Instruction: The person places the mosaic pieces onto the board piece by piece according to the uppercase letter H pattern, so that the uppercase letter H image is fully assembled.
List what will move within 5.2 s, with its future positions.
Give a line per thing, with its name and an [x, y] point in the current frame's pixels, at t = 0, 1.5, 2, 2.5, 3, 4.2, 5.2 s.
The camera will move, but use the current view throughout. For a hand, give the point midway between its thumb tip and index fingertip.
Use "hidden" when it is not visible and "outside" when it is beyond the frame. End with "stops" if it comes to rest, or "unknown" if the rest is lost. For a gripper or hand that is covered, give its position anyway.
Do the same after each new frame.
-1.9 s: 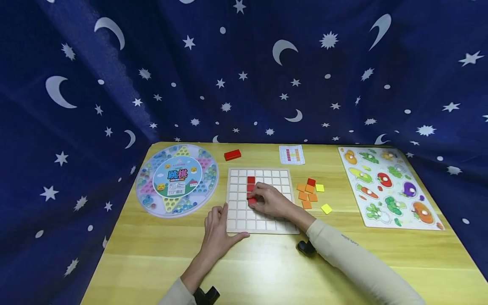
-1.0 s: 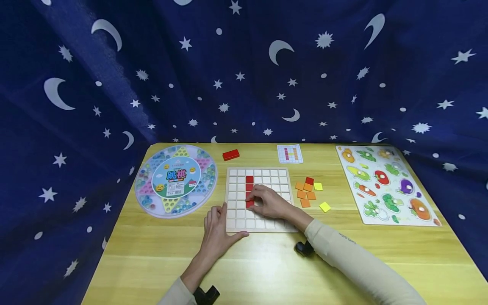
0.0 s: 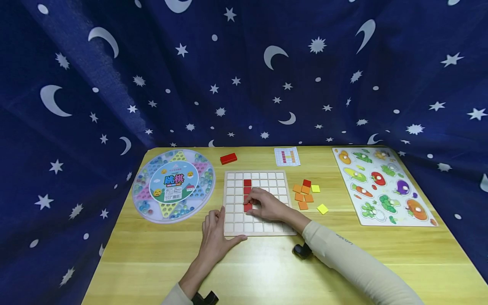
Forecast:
right hand: [250, 211] [274, 199] [311, 181] stops

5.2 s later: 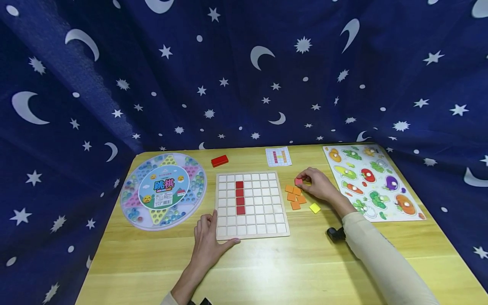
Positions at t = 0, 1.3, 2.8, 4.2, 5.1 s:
red square mosaic tile: [299, 181] [255, 205] [242, 220] stops
right hand: [304, 182] [258, 207] [246, 224] [245, 226] [288, 197]

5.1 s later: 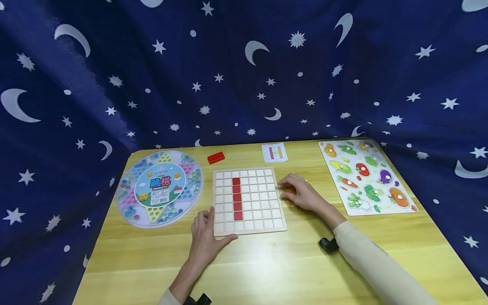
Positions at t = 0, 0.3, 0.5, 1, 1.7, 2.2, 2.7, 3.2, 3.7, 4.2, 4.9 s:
yellow square mosaic tile: [303, 183] [303, 183] [304, 182] [302, 182] [300, 181] [275, 183] [246, 195] stops
right hand: [284, 192] [304, 182] [305, 182] [305, 182] [303, 180] [277, 183] [247, 197] stops

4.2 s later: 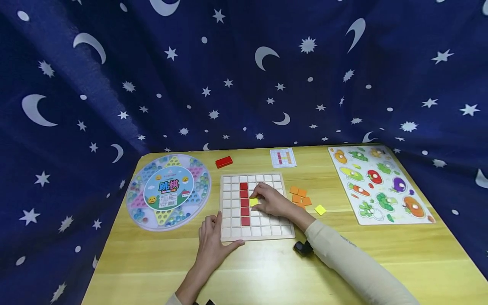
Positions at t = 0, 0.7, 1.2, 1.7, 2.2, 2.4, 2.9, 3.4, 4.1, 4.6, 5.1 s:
right hand: [256, 206] [256, 206] [257, 207] [276, 205] [317, 208] [324, 210] stops

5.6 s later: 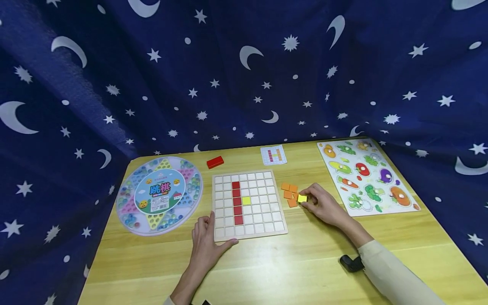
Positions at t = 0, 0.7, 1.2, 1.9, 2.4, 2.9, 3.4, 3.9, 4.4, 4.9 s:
yellow square mosaic tile: [303, 198] [269, 195] [254, 197] stops
right hand: [307, 201] [274, 198] [259, 199] [259, 202] [259, 202] [259, 202] [270, 195] [295, 202] [298, 205] [298, 207]

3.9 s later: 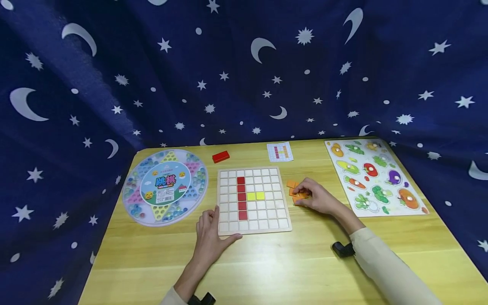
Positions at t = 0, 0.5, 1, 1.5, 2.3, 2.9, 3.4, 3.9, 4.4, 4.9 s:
orange square mosaic tile: [297, 199] [297, 200] [298, 202] [298, 201] [298, 201] [297, 199] [278, 187] [266, 179] stops
right hand: [301, 200] [303, 203] [303, 205] [304, 204] [304, 204] [302, 203] [284, 190] [271, 181] stops

